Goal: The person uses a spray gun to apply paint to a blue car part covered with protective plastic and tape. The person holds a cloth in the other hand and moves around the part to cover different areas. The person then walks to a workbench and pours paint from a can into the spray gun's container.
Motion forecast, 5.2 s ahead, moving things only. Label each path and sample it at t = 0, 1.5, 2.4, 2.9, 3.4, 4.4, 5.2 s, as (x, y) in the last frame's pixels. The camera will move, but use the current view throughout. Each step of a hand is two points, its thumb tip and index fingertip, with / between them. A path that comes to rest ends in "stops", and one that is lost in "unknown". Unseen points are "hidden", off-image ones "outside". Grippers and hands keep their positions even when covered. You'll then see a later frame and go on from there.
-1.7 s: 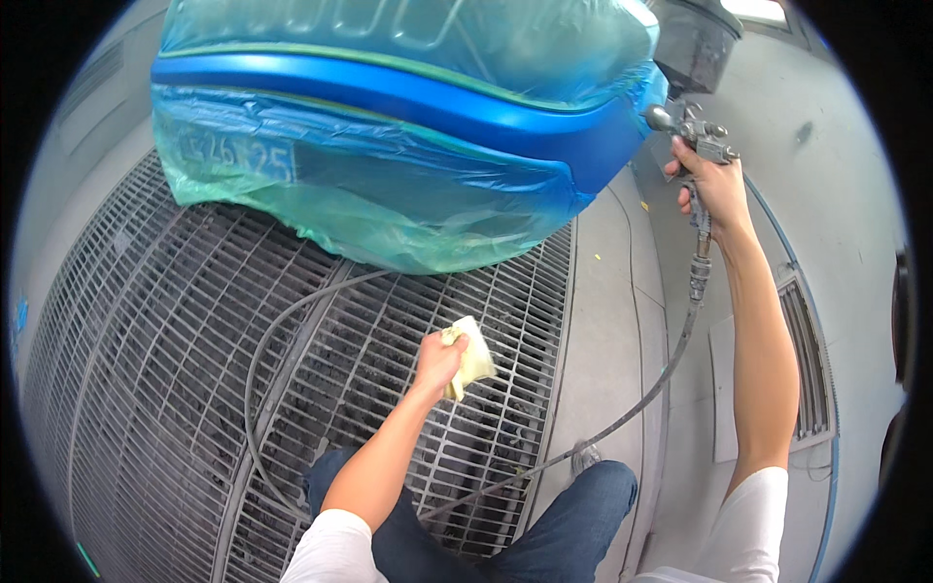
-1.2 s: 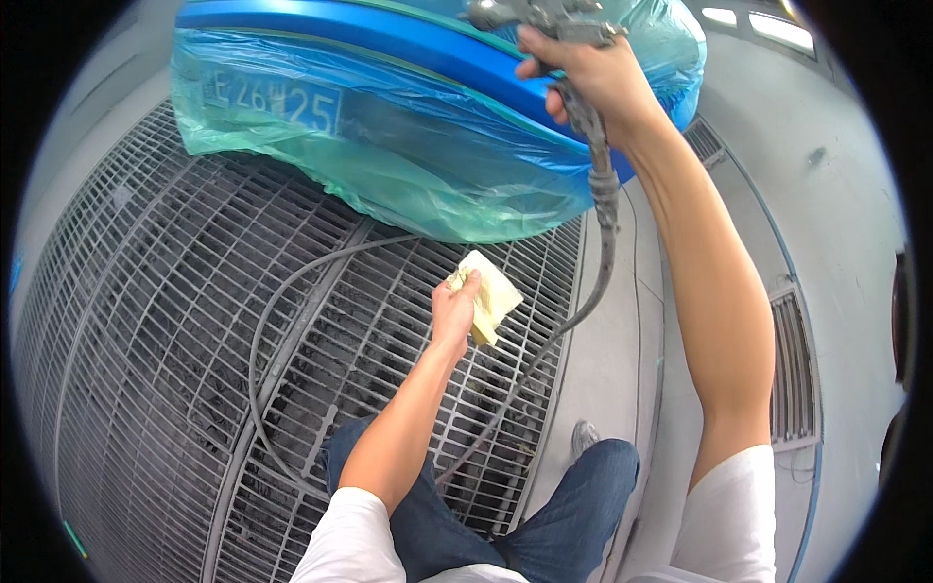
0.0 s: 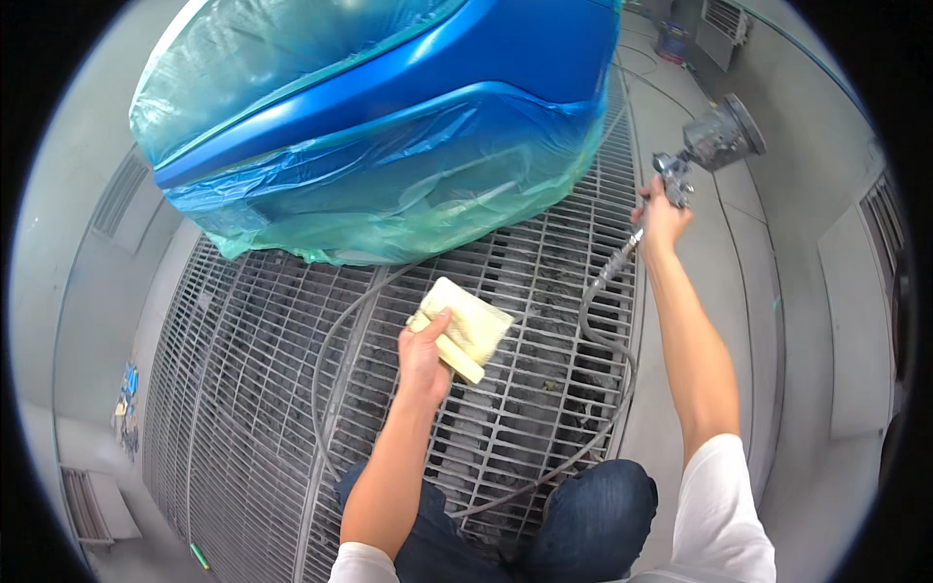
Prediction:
metal spray gun with gray paint cup: (676, 169) (196, 210) (240, 61) (179, 104) (126, 180) (155, 239) (145, 261)
folded yellow cloth: (464, 328) (187, 378) (172, 369) (167, 354) (134, 333) (153, 342) (162, 343)
gray air hose: (615, 417) (136, 374) (133, 376) (113, 360) (91, 289) (146, 288) (163, 358)
left hand: (447, 310)/(448, 301) (181, 359)/(196, 363) (171, 347)/(185, 351) (166, 335)/(179, 339) (135, 321)/(143, 324) (153, 328)/(162, 331) (162, 327)/(172, 333)
right hand: (653, 176)/(649, 181) (186, 231)/(198, 234) (219, 106)/(241, 114) (165, 141)/(183, 147) (122, 195)/(130, 198) (152, 248)/(163, 251) (158, 269)/(176, 282)

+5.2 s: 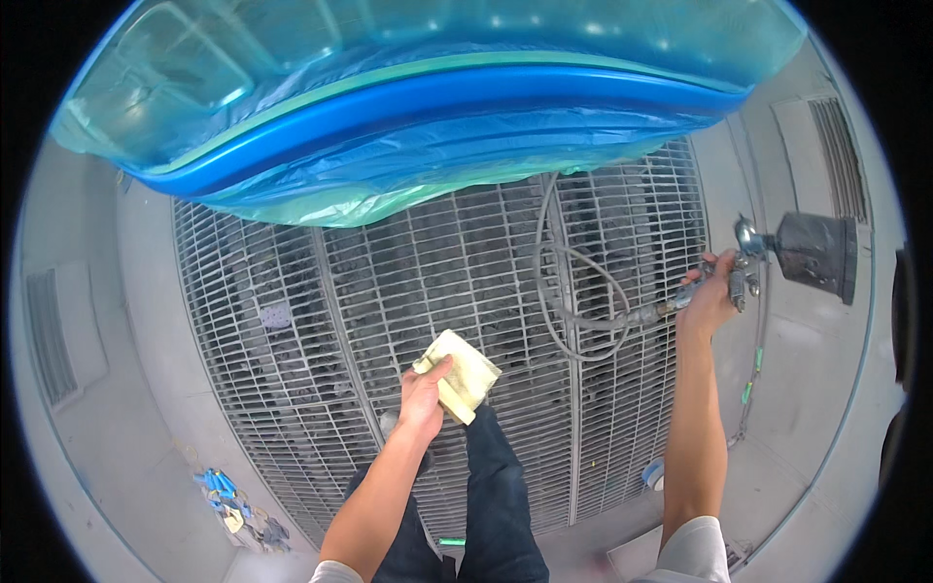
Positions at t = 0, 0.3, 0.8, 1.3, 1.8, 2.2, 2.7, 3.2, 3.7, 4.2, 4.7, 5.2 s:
metal spray gun with gray paint cup: (754, 251) (669, 246) (191, 288) (210, 341) (124, 298) (102, 270) (91, 263) (112, 258) (139, 231) (120, 276) (108, 258) (78, 233)
folded yellow cloth: (461, 375) (407, 382) (211, 393) (218, 410) (198, 413) (186, 379) (159, 321) (173, 296) (185, 279) (183, 283) (183, 286) (176, 296)
gray air hose: (583, 356) (519, 368) (211, 391) (223, 347) (212, 411) (196, 387) (167, 327) (187, 302) (200, 295) (193, 295) (191, 294) (181, 293)
left hand: (446, 359)/(449, 354) (392, 366)/(397, 361) (201, 382)/(208, 378) (212, 381)/(228, 380) (200, 395)/(213, 399) (187, 385)/(195, 375) (158, 320)/(167, 309) (177, 295)/(186, 286) (190, 293)/(196, 281) (182, 299)/(193, 292) (183, 299)/(190, 290) (172, 301)/(186, 294)
right hand: (728, 251)/(717, 251) (635, 255)/(625, 253) (185, 305)/(196, 301) (206, 330)/(222, 323) (123, 308)/(139, 301) (98, 292)/(117, 284) (98, 264)/(105, 265) (117, 254)/(124, 250) (139, 237)/(145, 235) (127, 264)/(134, 262) (117, 253)/(124, 250) (86, 239)/(96, 234)

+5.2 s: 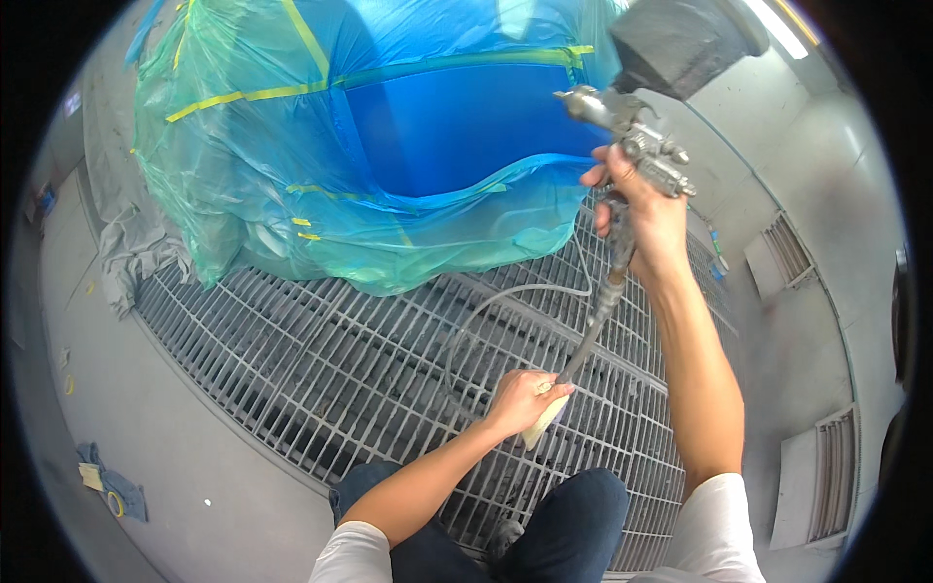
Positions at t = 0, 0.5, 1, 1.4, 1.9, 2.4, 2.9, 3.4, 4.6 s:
metal spray gun with gray paint cup: (627, 122) (628, 122) (423, 86) (516, 225) (554, 261) (571, 286) (649, 286) (575, 270) (518, 272)
folded yellow cloth: (544, 417) (541, 427) (520, 413) (472, 467) (448, 478) (472, 477) (490, 454) (497, 464) (447, 357)
gray air hose: (569, 372) (584, 375) (555, 350) (526, 428) (494, 442) (507, 433) (515, 402) (453, 355) (409, 392)
left hand: (573, 389)/(559, 387) (577, 399)/(557, 398) (549, 380)/(543, 369) (507, 465)/(499, 449) (484, 465)/(471, 455) (507, 450)/(486, 445) (515, 421)/(496, 418) (531, 439)/(515, 434) (546, 362)/(547, 354)
right hand: (618, 153)/(608, 159) (610, 149)/(608, 157) (411, 140)/(439, 148) (503, 256)/(507, 259) (538, 283)/(532, 285) (567, 301)/(557, 292) (632, 295)/(623, 288) (557, 294)/(546, 290) (496, 314)/(496, 313)

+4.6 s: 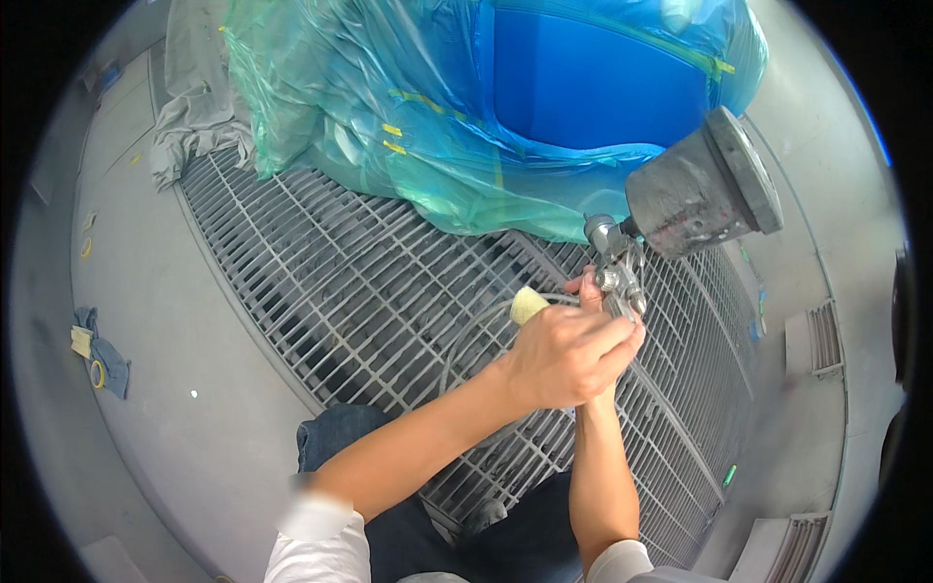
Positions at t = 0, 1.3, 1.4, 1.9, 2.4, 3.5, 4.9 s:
metal spray gun with gray paint cup: (620, 245) (630, 248) (632, 247) (604, 211) (616, 226) (762, 157) (801, 203)
folded yellow cloth: (528, 305) (534, 309) (526, 307) (493, 309) (521, 326) (525, 335) (632, 468)
gray air hose: (466, 332) (467, 332) (463, 333) (466, 430) (466, 430) (507, 385) (669, 418)
left hand: (628, 343)/(632, 335) (641, 349)/(638, 338) (634, 344)/(631, 322) (503, 248)/(498, 249) (534, 283)/(514, 273) (530, 301)/(531, 304) (667, 433)/(646, 433)
right hand: (586, 279)/(584, 279) (603, 287)/(594, 289) (599, 285)/(592, 285) (581, 240)/(575, 241) (587, 250)/(578, 256) (728, 167)/(718, 173) (793, 205)/(784, 207)

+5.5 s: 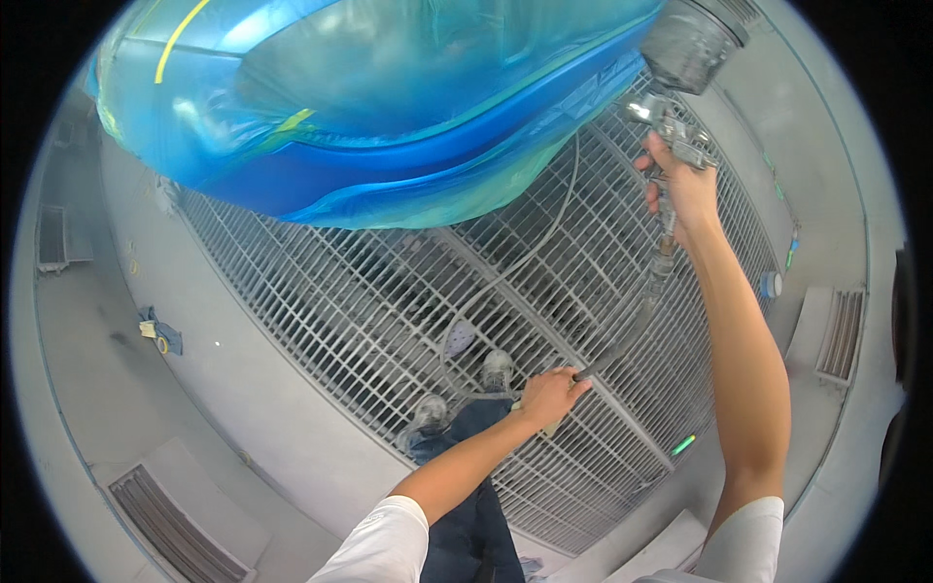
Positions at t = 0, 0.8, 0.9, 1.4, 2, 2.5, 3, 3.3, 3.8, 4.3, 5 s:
metal spray gun with gray paint cup: (668, 117) (625, 159) (639, 152) (653, 130) (688, 122) (712, 61) (710, 54) (718, 23) (708, 14) outside outside
folded yellow cloth: (550, 424) (567, 374) (571, 370) (649, 313) (698, 275) (713, 222) (716, 198) (730, 174) (740, 146) (714, 73) (664, 75)
gray air hose: (592, 369) (615, 325) (620, 322) (605, 322) (650, 271) (682, 218) (690, 179) (729, 139) (733, 113) (698, 47) (655, 48)
left hand: (587, 383)/(571, 377) (613, 338)/(600, 339) (619, 333)/(606, 333) (658, 275)/(641, 275) (698, 240)/(686, 239) (705, 193)/(697, 194) (721, 172)/(714, 170) (731, 145)/(725, 144) (736, 120)/(730, 118) (704, 52)/(698, 52) (661, 52)/(654, 55)
right hand: (650, 134)/(646, 141) (613, 187)/(605, 186) (631, 172)/(623, 174) (658, 150)/(645, 151) (695, 135)/(689, 139) (711, 70)/(707, 72) (719, 65)/(713, 68) (719, 34)/(715, 34) (714, 23)/(712, 27) outside (681, 7)/(673, 6)

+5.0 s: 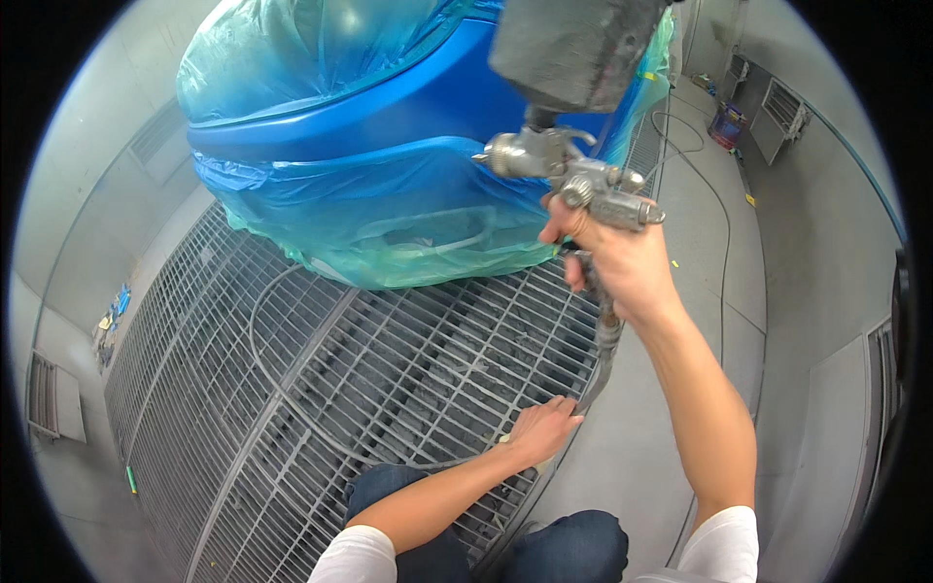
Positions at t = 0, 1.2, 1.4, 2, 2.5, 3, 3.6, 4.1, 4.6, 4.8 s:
metal spray gun with gray paint cup: (557, 157) (456, 206) (317, 234) (648, 235) (687, 186) (758, 197) hidden (743, 48) (725, 27) (723, 23)
folded yellow cloth: (507, 440) (504, 464) (481, 448) (506, 487) (531, 414) (565, 539) hidden hidden hidden hidden
gray air hose: (586, 404) (539, 405) (502, 392) (552, 436) (563, 364) (599, 461) hidden (808, 115) (756, 53) (748, 39)
left hand: (578, 421)/(567, 412) (535, 439)/(532, 430) (508, 421)/(507, 413) (541, 457)/(534, 449) (558, 380)/(548, 367) (605, 484)/(577, 470) unknown
right hand: (557, 207)/(551, 206) (440, 252)/(449, 253) (326, 273)/(338, 270) (628, 254)/(622, 256) (672, 189)/(658, 195) (747, 207)/(737, 213) unknown

